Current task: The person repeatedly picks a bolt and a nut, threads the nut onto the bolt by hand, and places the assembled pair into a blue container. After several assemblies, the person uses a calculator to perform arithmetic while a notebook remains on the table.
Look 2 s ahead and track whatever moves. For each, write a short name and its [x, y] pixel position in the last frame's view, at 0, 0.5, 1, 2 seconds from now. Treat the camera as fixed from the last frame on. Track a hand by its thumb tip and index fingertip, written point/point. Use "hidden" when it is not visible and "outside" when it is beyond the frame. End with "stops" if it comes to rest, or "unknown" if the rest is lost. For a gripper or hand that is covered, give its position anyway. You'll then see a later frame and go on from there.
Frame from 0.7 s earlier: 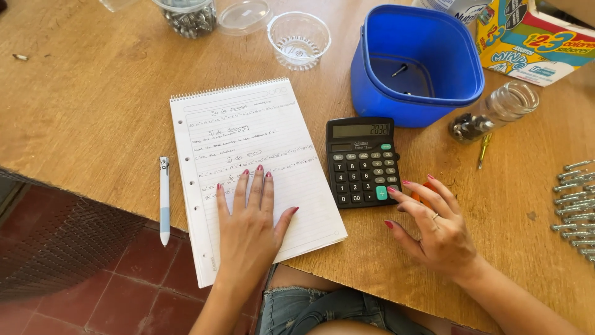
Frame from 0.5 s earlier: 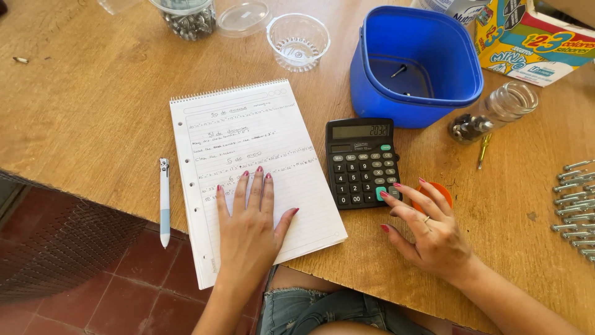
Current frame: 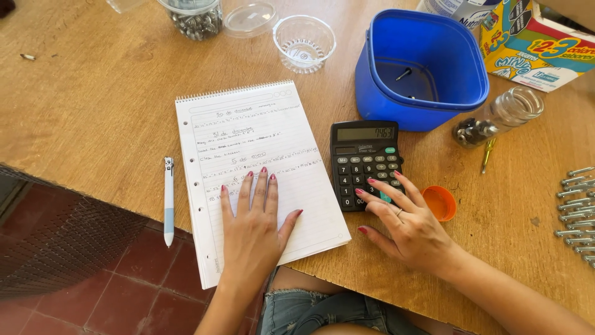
left hand: [300, 212]/[274, 177] [300, 212]/[273, 178] [301, 211]/[274, 175] [307, 209]/[289, 171]
right hand: [360, 229]/[365, 202] [361, 238]/[365, 215] [348, 229]/[350, 205] [385, 230]/[395, 209]

